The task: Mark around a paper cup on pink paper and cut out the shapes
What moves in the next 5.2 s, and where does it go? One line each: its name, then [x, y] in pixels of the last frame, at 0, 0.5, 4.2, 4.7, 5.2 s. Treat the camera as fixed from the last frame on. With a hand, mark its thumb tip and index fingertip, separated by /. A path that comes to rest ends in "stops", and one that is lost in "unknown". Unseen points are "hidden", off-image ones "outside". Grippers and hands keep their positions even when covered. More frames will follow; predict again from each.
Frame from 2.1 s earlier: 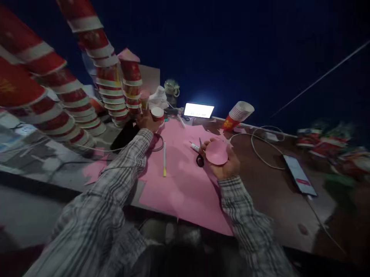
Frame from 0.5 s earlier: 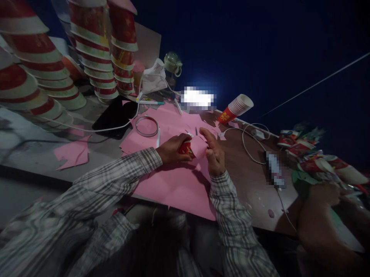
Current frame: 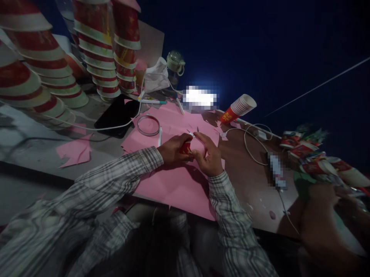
red paper cup: [187, 148] [185, 126] hidden hidden outside
pink paper cone: [197, 146] [184, 106] hidden hidden hidden
left hand: [195, 160]/[194, 141] [182, 116]/[182, 122] unknown
right hand: [191, 152]/[195, 132] [232, 142]/[222, 129] [230, 139]/[207, 135] [227, 139]/[206, 136] unknown

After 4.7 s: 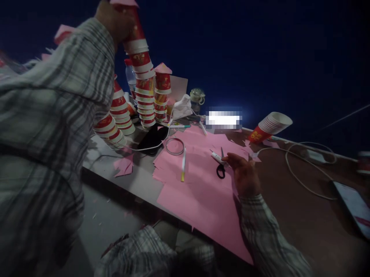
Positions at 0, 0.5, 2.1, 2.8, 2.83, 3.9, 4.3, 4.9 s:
red paper cup: hidden hidden [206, 154] [209, 161] [209, 162] [202, 146] [202, 146] [200, 141]
white glue stick: [217, 158] [217, 158] hidden [223, 159] [223, 159] [241, 150] [239, 152] [237, 157]

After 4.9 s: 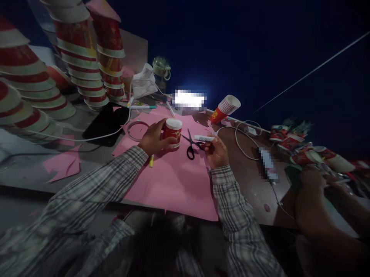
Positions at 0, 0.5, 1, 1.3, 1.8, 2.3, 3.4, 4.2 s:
red paper cup: [168, 125] [165, 121] [176, 140] [177, 143] [172, 135] [169, 132] [149, 110] [178, 146]
white marker with yellow cap: [151, 158] [151, 158] [151, 158] [151, 158] [151, 158] [151, 158] [143, 145] hidden
right hand: [212, 137]/[209, 137] [209, 139]/[210, 137] [214, 135]/[210, 141] [216, 137]/[212, 140] [204, 144]/[211, 140] [205, 143]/[208, 140] [146, 158]/[149, 147] unknown

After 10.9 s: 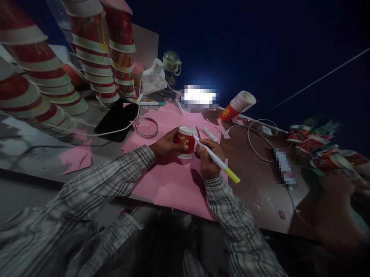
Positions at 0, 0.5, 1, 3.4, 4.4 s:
white marker with yellow cap: [217, 160] [219, 157] [221, 154] [225, 157] [216, 159]

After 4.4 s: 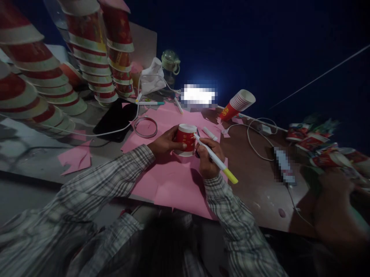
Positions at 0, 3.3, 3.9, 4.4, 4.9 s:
red paper cup: [186, 140] [185, 139] [186, 134] stops
white marker with yellow cap: [216, 158] [224, 158] [214, 155] [209, 159] [217, 155]
left hand: [189, 148]/[191, 132] [182, 147]/[189, 131] [183, 137]/[189, 126] [189, 142]/[185, 128] [188, 139]/[186, 128]
right hand: [200, 147]/[199, 140] [205, 146]/[200, 141] [201, 143]/[205, 131] [198, 149]/[194, 139] [203, 146]/[204, 137]

